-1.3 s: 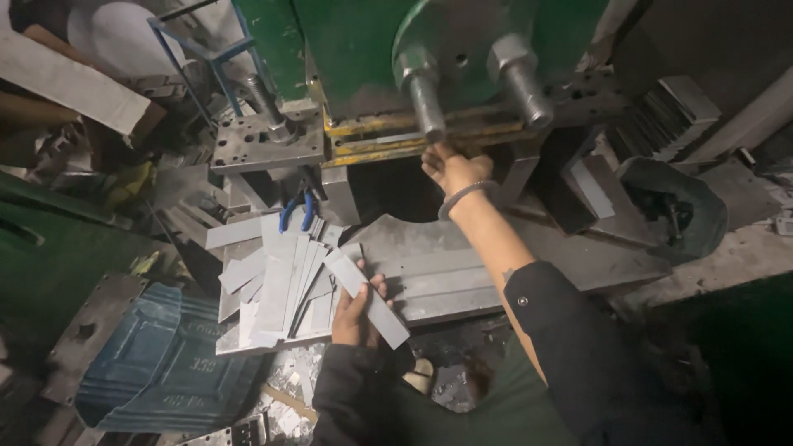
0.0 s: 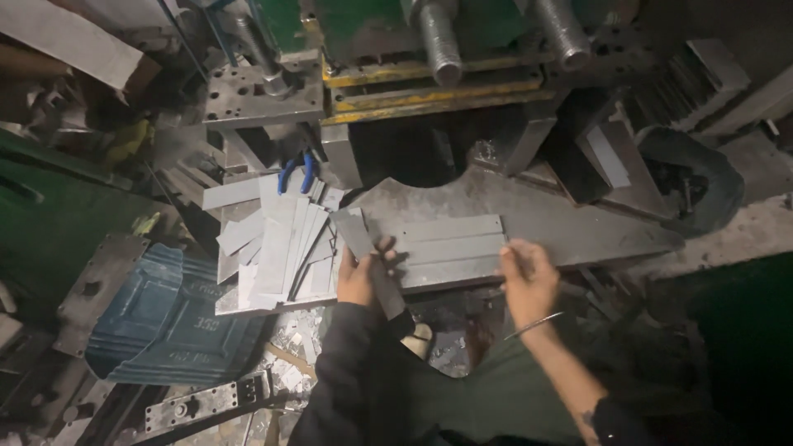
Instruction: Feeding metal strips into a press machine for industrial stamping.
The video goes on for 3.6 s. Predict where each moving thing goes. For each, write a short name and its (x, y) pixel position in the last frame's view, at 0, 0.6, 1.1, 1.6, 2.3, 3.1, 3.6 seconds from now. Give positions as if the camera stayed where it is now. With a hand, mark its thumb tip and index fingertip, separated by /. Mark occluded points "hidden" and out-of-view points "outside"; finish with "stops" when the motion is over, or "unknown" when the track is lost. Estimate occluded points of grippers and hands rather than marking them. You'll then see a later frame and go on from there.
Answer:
bunch of grey metal strips: (370, 264) (386, 254) (389, 273) (369, 264) (371, 249) stops
punched grey metal strip: (454, 249) (472, 241) (455, 229) stops
flat grey metal strip: hidden hidden (399, 269) (419, 201) (397, 237) (428, 84) (428, 81)
left hand: (385, 252)/(361, 230) (409, 264)/(381, 246) (391, 259)/(388, 249) (369, 237)/(366, 239) (393, 232)/(383, 239) (351, 238)/(364, 230) (352, 240)/(362, 232)
right hand: (502, 252)/(510, 246) (512, 274)/(512, 238) (465, 255)/(461, 242) (431, 194)/(431, 195) (401, 237)/(401, 230) (452, 95)/(462, 98) (457, 95)/(469, 99)

